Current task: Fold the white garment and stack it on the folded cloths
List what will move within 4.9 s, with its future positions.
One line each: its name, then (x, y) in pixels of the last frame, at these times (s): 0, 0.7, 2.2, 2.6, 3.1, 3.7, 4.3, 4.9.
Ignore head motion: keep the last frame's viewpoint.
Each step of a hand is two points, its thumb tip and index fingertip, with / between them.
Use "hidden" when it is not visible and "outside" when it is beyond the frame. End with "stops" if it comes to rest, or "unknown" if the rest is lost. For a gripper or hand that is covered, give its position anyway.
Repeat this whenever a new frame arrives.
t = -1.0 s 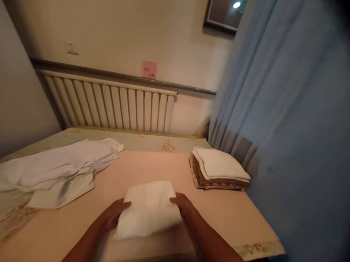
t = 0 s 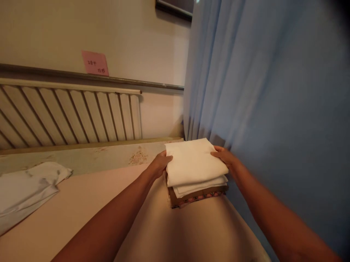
folded white cloth: (194, 162) (195, 173) (192, 174) (195, 173) stops
left hand: (175, 159)/(176, 153) (177, 168)/(175, 164) (187, 173)/(183, 164) (153, 193)/(151, 184) outside/(100, 241) outside/(97, 244) outside/(95, 249) outside/(73, 253)
right hand: (209, 153)/(207, 149) (211, 162)/(210, 158) (203, 169)/(203, 163) (231, 195)/(226, 193) (194, 238)/(195, 223) (192, 239)/(193, 222) (172, 252)/(175, 231) outside/(130, 250)

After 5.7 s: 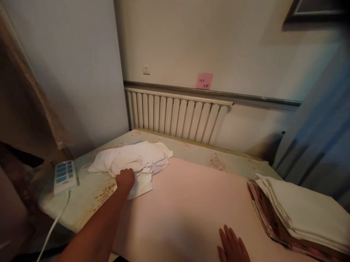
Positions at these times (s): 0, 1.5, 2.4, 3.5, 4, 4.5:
white collared shirt: (133, 159) (162, 199) (166, 201) (181, 226) (190, 229) (198, 237)
left hand: (131, 172)/(131, 174) (180, 253)/(181, 231) (146, 230)/(152, 220) outside outside outside
right hand: (218, 248)/(218, 232) (220, 247)/(220, 232) (219, 250)/(218, 234) outside/(214, 257) outside unknown

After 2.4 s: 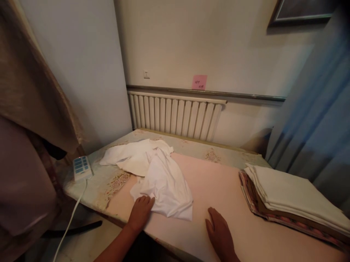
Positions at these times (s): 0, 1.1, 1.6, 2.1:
white collared shirt: (165, 185) (177, 203) (184, 205) (191, 210)
left hand: (150, 206)/(155, 199) (189, 245)/(192, 242) (207, 247)/(209, 247) outside
right hand: (208, 220)/(208, 209) (210, 230)/(203, 223) (218, 249)/(210, 248) unknown

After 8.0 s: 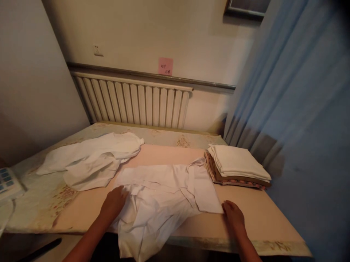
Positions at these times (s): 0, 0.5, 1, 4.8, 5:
white collared shirt: (161, 198) (162, 197) (162, 201) (169, 196) (174, 199)
left hand: (127, 191)/(124, 187) (137, 233)/(139, 209) (109, 217)/(112, 219) (142, 207)/(143, 207) (148, 215)/(144, 220)

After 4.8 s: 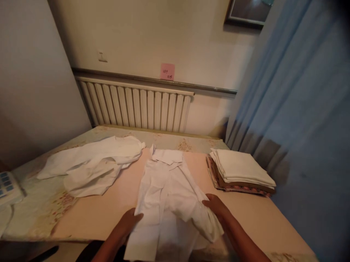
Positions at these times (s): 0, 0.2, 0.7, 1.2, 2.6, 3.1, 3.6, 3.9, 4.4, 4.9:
white collared shirt: (171, 202) (176, 205) (176, 208) (176, 208) (175, 206) (174, 207) (175, 211) (174, 213) (172, 213) (171, 212)
left hand: (143, 214)/(144, 213) (150, 223)/(145, 228) (145, 241)/(140, 247) (142, 238)/(140, 246) (145, 252)/(147, 238) (142, 247)/(138, 245) (144, 249)/(141, 245) (140, 250)/(137, 249) (141, 250)/(137, 248) (140, 249)/(139, 245)

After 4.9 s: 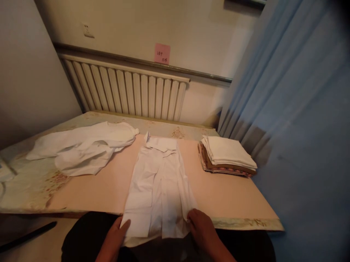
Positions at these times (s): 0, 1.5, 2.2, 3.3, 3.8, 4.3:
white collared shirt: (161, 189) (154, 177) (158, 168) (150, 163) (151, 163) (154, 163)
left hand: (132, 218)/(130, 216) (132, 162)/(134, 162) (133, 163)/(135, 163) (133, 165)/(136, 164) stops
right hand: (193, 222)/(188, 222) (174, 157)/(172, 156) (165, 139)/(164, 140) unknown

